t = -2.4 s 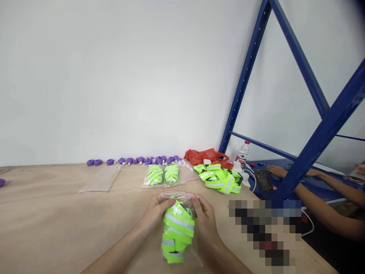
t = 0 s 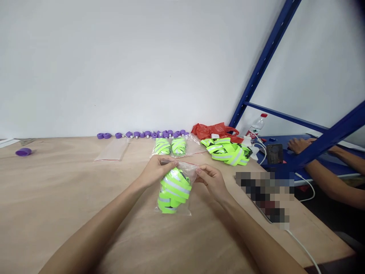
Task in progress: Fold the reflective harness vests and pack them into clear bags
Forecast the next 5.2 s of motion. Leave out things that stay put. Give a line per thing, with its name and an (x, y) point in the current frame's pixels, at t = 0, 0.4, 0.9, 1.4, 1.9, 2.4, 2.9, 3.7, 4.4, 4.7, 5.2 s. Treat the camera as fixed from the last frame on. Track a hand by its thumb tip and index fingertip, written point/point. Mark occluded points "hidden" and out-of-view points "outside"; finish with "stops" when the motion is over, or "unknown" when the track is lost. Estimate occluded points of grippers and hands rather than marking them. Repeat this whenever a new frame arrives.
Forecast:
clear zip bag with folded neon vest: (175, 190) (185, 190) (185, 190) (185, 200) (185, 199) (185, 200) (187, 203) (187, 206) stops
left hand: (181, 162)/(181, 166) (182, 163)/(179, 167) (182, 162)/(174, 168) (186, 166)/(181, 170) (187, 168)/(183, 171) (187, 168)/(184, 172) (188, 171)/(186, 174) (191, 171)/(189, 175) stops
right hand: (196, 170)/(195, 173) (201, 166)/(201, 168) (201, 166)/(199, 168) (198, 168)/(199, 173) (197, 168)/(197, 174) (198, 167)/(198, 174) (193, 171)/(193, 176) (191, 173)/(192, 175) (192, 173)/(192, 178) stops

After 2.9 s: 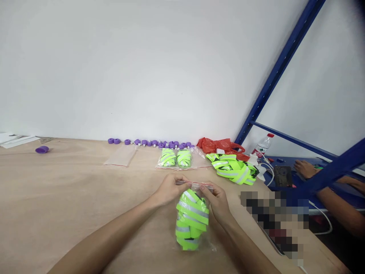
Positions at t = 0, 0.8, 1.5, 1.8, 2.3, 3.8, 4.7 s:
clear zip bag with folded neon vest: (192, 218) (193, 221) (193, 222) (193, 222) (193, 223) (158, 168) (139, 157)
left hand: (194, 185)/(192, 188) (197, 185)/(194, 189) (198, 187)/(196, 190) (198, 187)/(196, 190) (198, 188)/(196, 191) (155, 148)/(154, 153) (146, 170)/(139, 172)
right hand: (200, 185)/(198, 190) (198, 188)/(197, 189) (199, 187)/(197, 192) (198, 187)/(197, 192) (197, 188)/(196, 192) (206, 181)/(198, 183) (196, 185)/(194, 192)

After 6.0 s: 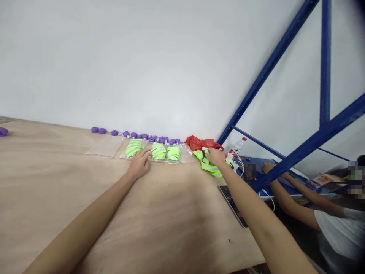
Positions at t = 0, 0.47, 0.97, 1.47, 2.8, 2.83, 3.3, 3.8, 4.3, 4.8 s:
neon reflective harness vest: (212, 162) (229, 125) (223, 106) (203, 153) hidden hidden (185, 139) (205, 143) (200, 140) (197, 148)
left hand: (146, 160)/(153, 156) (147, 159)/(153, 157) (158, 159)/(162, 152) (181, 153)/(177, 153) (148, 121)/(143, 112) (149, 122)/(144, 113) (143, 138)/(155, 122) (141, 131)/(155, 119) (137, 126)/(136, 112) (142, 143)/(128, 159)
right hand: (207, 147)/(209, 145) (254, 100)/(253, 98) (273, 54)/(289, 53) (270, 40)/(284, 53) (150, 172)/(149, 138) (150, 168)/(147, 140) (191, 148)/(194, 145) (199, 144)/(208, 136) (199, 141)/(200, 149) (198, 146)/(214, 160)

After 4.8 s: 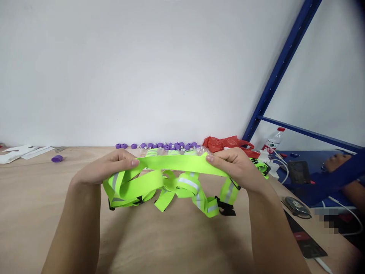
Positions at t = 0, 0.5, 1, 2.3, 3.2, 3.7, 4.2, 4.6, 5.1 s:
neon reflective harness vest: (174, 179) (180, 175) (185, 172) (155, 185) (167, 174) (187, 173) (178, 199) (182, 190) (175, 173)
left hand: (143, 161)/(132, 179) (139, 146)/(136, 155) (145, 144)/(143, 142) (138, 140)/(146, 126) (126, 134)/(129, 122) (133, 144)/(140, 139) (184, 179)/(195, 161) (152, 156)/(164, 149) (116, 135)/(121, 130)
right hand: (205, 156)/(230, 170) (218, 148)/(232, 169) (236, 154)/(233, 158) (188, 177)/(185, 180) (184, 166)/(180, 166) (216, 160)/(206, 154) (193, 181)/(183, 180) (213, 150)/(208, 149) (244, 132)/(246, 133)

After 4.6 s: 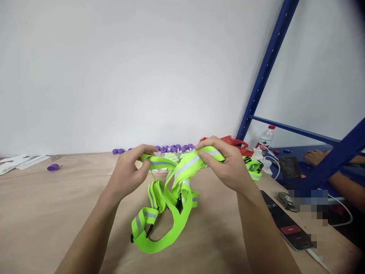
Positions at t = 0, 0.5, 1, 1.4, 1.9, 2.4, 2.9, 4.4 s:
neon reflective harness vest: (174, 190) (167, 174) (130, 201) (131, 204) (147, 189) (155, 186) (178, 172) (184, 173)
left hand: (146, 159)/(157, 152) (110, 141)/(115, 136) (113, 142)/(121, 137) (138, 151)/(147, 148) (150, 156)/(157, 152) (117, 146)/(123, 143) (139, 163)/(137, 165) (173, 170)/(169, 173)
right hand: (201, 151)/(196, 150) (228, 133)/(231, 134) (192, 150)/(194, 155) (126, 221)/(126, 230) unknown

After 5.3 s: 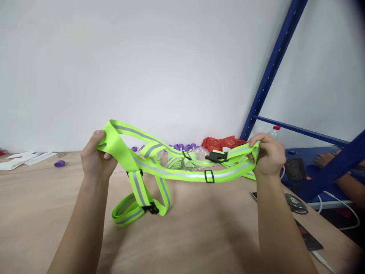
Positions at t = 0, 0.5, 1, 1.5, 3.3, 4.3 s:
neon reflective harness vest: (165, 169) (161, 188) (162, 195) (163, 196) (178, 189) (146, 175)
left hand: (107, 130)/(102, 142) (127, 135)/(124, 145) (156, 144)/(151, 153) (175, 156)/(172, 160) (173, 173)/(169, 181) (74, 135)/(68, 129)
right hand: (255, 142)/(251, 147) (211, 175)/(211, 176) (180, 179)/(177, 181) (164, 200)/(162, 188) (195, 148)/(193, 151) (187, 173)/(187, 171)

